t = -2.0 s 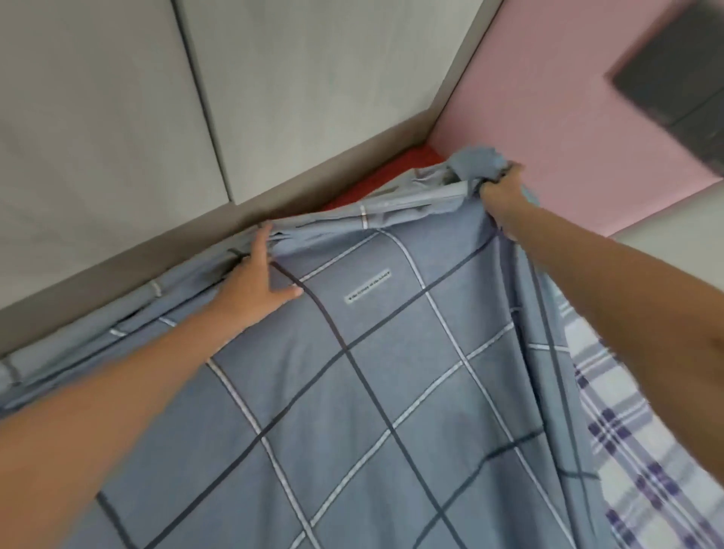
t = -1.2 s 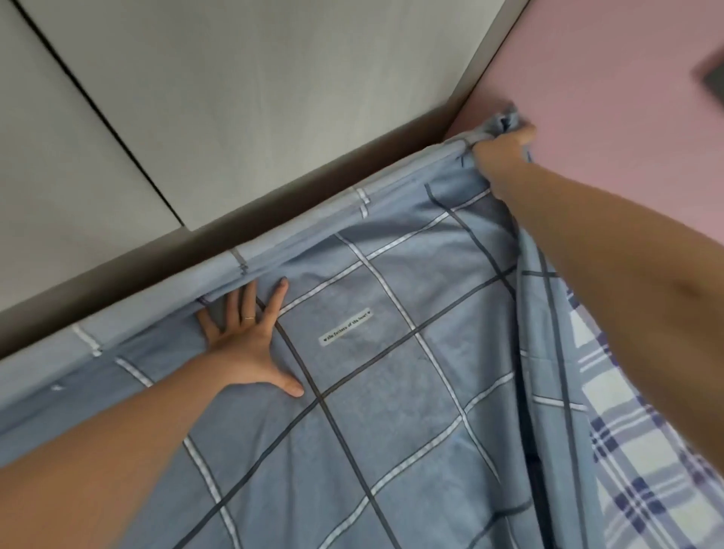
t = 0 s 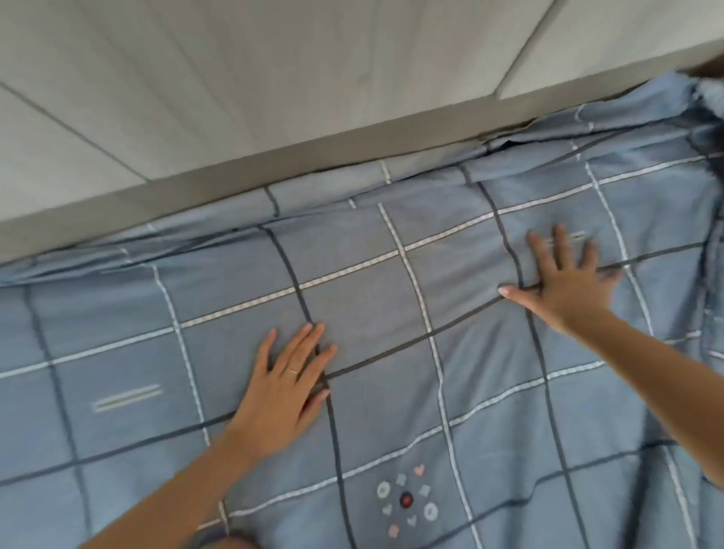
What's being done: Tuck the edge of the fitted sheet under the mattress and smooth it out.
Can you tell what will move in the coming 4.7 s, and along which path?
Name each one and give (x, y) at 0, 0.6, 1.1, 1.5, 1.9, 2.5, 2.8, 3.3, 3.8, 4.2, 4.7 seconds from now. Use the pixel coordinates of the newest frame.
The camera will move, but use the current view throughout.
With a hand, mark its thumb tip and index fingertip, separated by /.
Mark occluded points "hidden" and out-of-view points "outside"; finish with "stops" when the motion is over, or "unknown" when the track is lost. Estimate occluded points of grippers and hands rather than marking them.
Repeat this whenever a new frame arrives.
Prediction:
blue-grey checked fitted sheet: (373, 357) (316, 405) (200, 410) (162, 394) (167, 378) (155, 368) (169, 369) (178, 378) (126, 412) (97, 430) (143, 424)
left hand: (327, 389)/(332, 346) (277, 373)/(271, 369) (113, 308)/(84, 268) (121, 295)/(93, 262) (134, 291)/(94, 257) (128, 300)/(89, 271) (121, 300)/(100, 272) (137, 296)/(98, 255) (101, 295)/(84, 315) (74, 291)/(54, 308) (151, 258)/(141, 263)
right hand: (499, 285)/(527, 234) (423, 352)/(419, 341) (239, 313)/(223, 263) (201, 236)/(218, 209) (233, 234)/(226, 221) (239, 205)/(277, 188) (193, 289)/(186, 240) (195, 285)/(212, 235) (160, 366)/(194, 323) (110, 313)/(153, 321) (170, 287)/(191, 304)

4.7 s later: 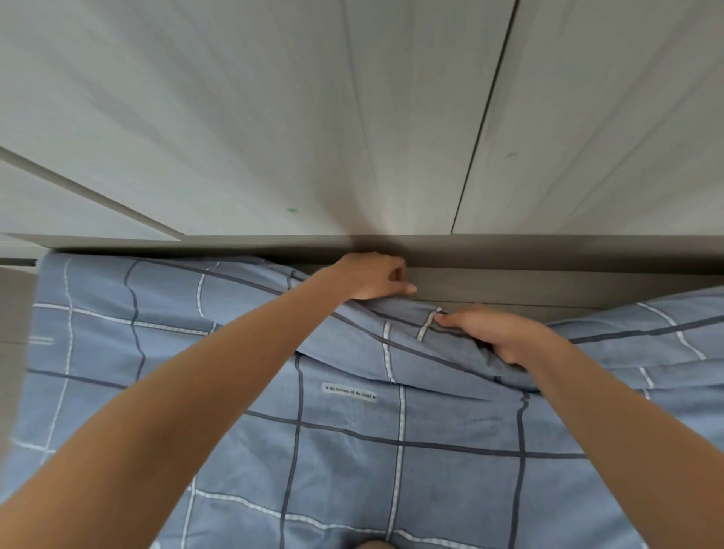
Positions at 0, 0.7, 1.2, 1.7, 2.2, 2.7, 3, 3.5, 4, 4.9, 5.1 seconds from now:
blue-grey checked fitted sheet: (373, 419) (366, 411) (369, 412) (369, 409) (373, 404) (371, 406) (377, 406) (376, 412) (377, 419) (361, 427) (365, 410)
left hand: (414, 287)/(396, 286) (363, 292)/(364, 300) (383, 340)/(351, 337) (378, 320)/(374, 336) (393, 326)/(384, 331) (381, 334)/(387, 320) (388, 302)/(386, 323) (388, 296)/(378, 306) (405, 285)/(401, 285) (349, 388)/(357, 376) (353, 352)/(355, 342)
right hand: (427, 317)/(429, 334) (422, 330)/(415, 331) (411, 353)/(423, 347) (438, 331)/(435, 343) (440, 291)/(451, 293) (480, 251)/(483, 265) (432, 343)/(468, 315) (460, 303)/(456, 319) (468, 344)/(469, 354) (398, 354)/(427, 368) (420, 331)/(445, 341)

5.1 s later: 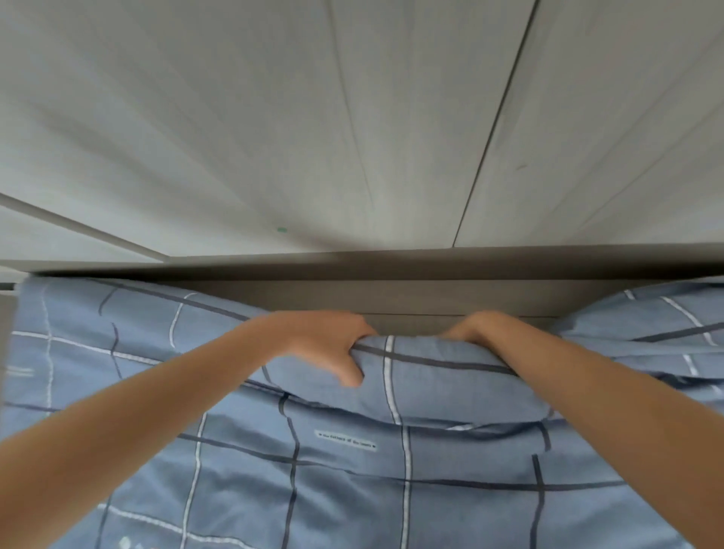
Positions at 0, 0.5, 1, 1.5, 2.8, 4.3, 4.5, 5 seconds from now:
blue-grey checked fitted sheet: (368, 441) (391, 421) (383, 418) (351, 428) (475, 458) outside outside outside
left hand: (353, 380)/(354, 369) (373, 309)/(361, 289) (344, 315)/(311, 291) (318, 327)/(284, 301) (484, 428)/(480, 364) outside outside outside
right hand: (422, 351)/(449, 360) (461, 340)/(463, 275) (503, 347)/(504, 321) (413, 383)/(408, 324) (583, 431)/(552, 372) outside outside outside

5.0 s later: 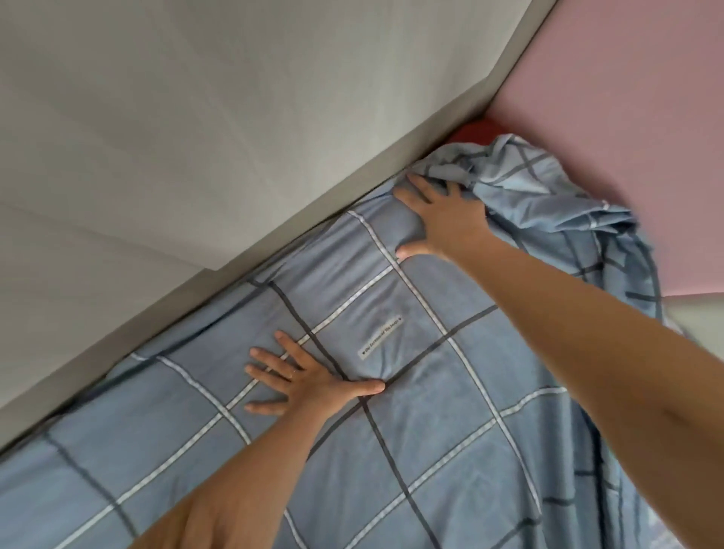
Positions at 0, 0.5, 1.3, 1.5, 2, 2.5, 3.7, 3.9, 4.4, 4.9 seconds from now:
blue-grey checked fitted sheet: (379, 385) (362, 400) (329, 424) (343, 418) (395, 400) (391, 406) (354, 395) (343, 399) (338, 414) (334, 418)
left hand: (393, 381)/(269, 334) (336, 382)/(270, 339) (292, 406)/(273, 371) (360, 399)/(319, 348) (364, 411)/(362, 378) (367, 368)/(377, 350) (241, 347)/(197, 308) (241, 331)/(212, 301) (244, 346)/(219, 312) (220, 326)/(213, 321)
right hand: (395, 252)/(394, 185) (387, 202)/(394, 182) (389, 182)/(395, 175) (393, 202)/(391, 165) (487, 302)/(483, 281) (515, 298)/(488, 291) (329, 264)/(330, 227) (325, 258)/(326, 248) (345, 255)/(355, 200) (381, 218)/(374, 204)

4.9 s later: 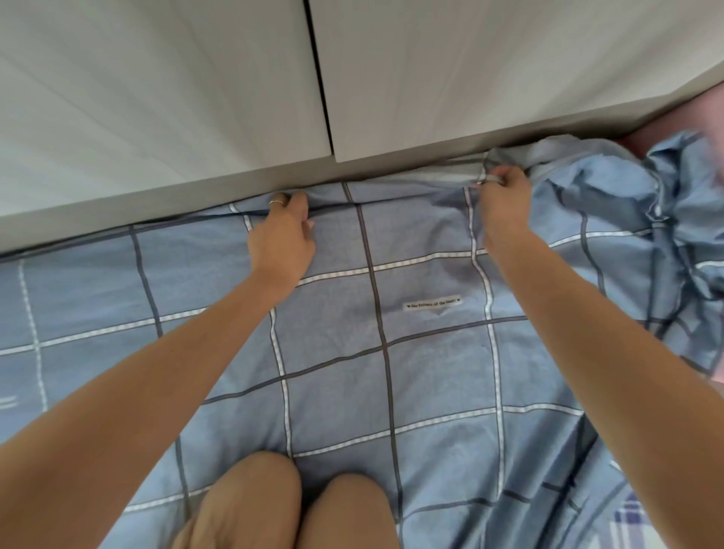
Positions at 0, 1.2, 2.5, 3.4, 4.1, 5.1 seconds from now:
blue-grey checked fitted sheet: (362, 340) (344, 339) (318, 380) (327, 372) (361, 374) (420, 377)
thin purple plaid mattress with red underside: (628, 523) hidden (492, 216) (494, 217) (673, 472) (668, 514)
left hand: (302, 217)/(297, 210) (328, 230)/(294, 228) (270, 301)/(268, 301) (332, 265)/(319, 256) (373, 362)/(364, 308) (471, 283)/(467, 279)
right hand: (486, 187)/(487, 171) (356, 249)/(358, 207) (351, 276)/(357, 324) (372, 283)/(376, 296) (431, 281)/(434, 286) (524, 247)/(553, 237)

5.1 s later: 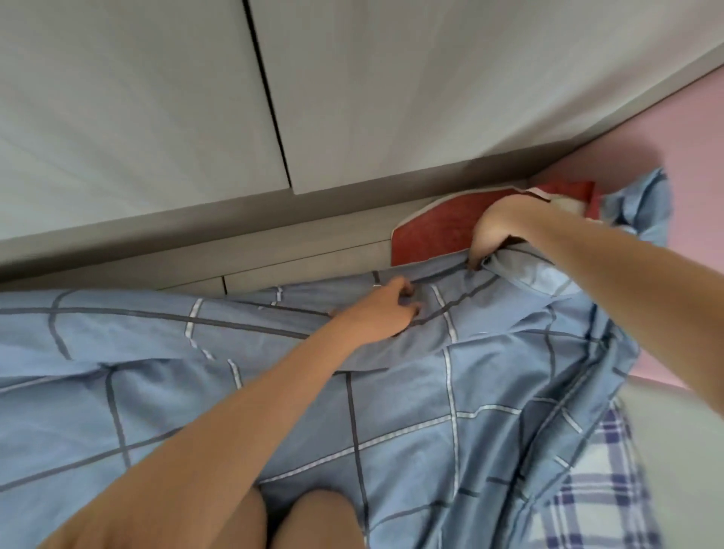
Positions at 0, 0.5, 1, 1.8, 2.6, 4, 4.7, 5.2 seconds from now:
blue-grey checked fitted sheet: (379, 391) (400, 401) (401, 397) (398, 390) (372, 357) (351, 339) (389, 345) (402, 365)
thin purple plaid mattress with red underside: (594, 492) (608, 518) (608, 537) (606, 529) (604, 470) (592, 448) (605, 529) (605, 529)
left hand: (420, 301)/(417, 297) (424, 325)/(429, 287) (437, 318)/(424, 289) (387, 293)/(387, 306) (374, 276)/(373, 256) (346, 338)/(322, 282) (371, 333)/(363, 278) (430, 326)/(385, 241)
right hand: (464, 267)/(488, 257) (613, 205)/(603, 195) (540, 173)/(538, 160) (460, 251)/(466, 246) (494, 238)/(476, 226) (456, 203)/(488, 202) (491, 309)/(503, 270) (446, 484)/(465, 388)

